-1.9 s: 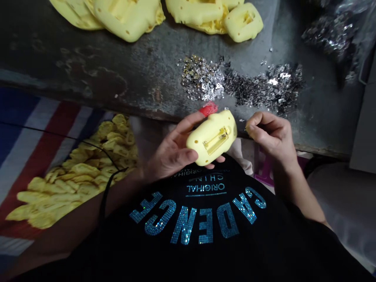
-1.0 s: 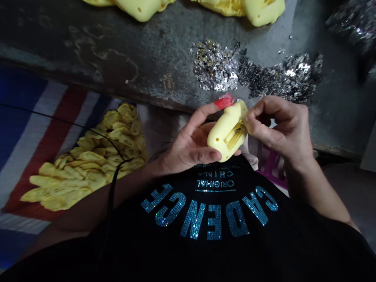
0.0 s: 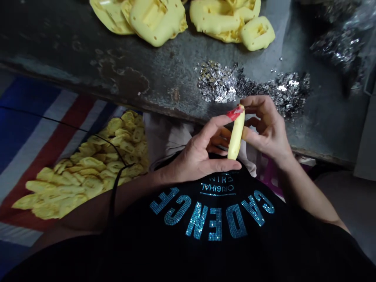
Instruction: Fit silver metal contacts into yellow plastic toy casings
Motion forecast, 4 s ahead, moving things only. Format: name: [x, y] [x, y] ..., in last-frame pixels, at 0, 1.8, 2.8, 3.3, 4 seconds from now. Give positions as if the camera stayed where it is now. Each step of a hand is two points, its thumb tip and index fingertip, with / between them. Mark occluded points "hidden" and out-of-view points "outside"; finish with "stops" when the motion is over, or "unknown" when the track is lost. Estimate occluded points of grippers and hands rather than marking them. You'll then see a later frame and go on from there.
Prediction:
red finger wrap: [234, 114] [125, 130] [222, 119] [224, 125] [268, 122]
left hand: [239, 173]/[239, 117] [145, 132]/[152, 131] [214, 128]/[224, 126] [217, 138]/[231, 139] [212, 140]/[230, 130]
right hand: [236, 134]/[242, 107] [252, 58]/[251, 26] [224, 128]/[222, 113] [229, 122]/[234, 124] [282, 117]/[283, 118]

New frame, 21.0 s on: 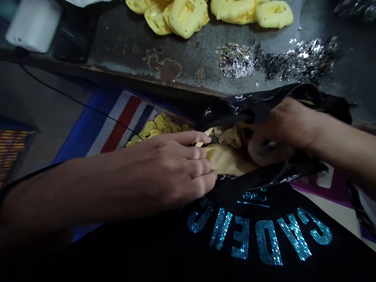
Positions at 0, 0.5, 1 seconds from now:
black patterned fabric bag: [264, 137] [264, 143] [272, 134]
left hand: [199, 176]/[210, 177] [206, 184]/[213, 191] [233, 139]/[230, 130]

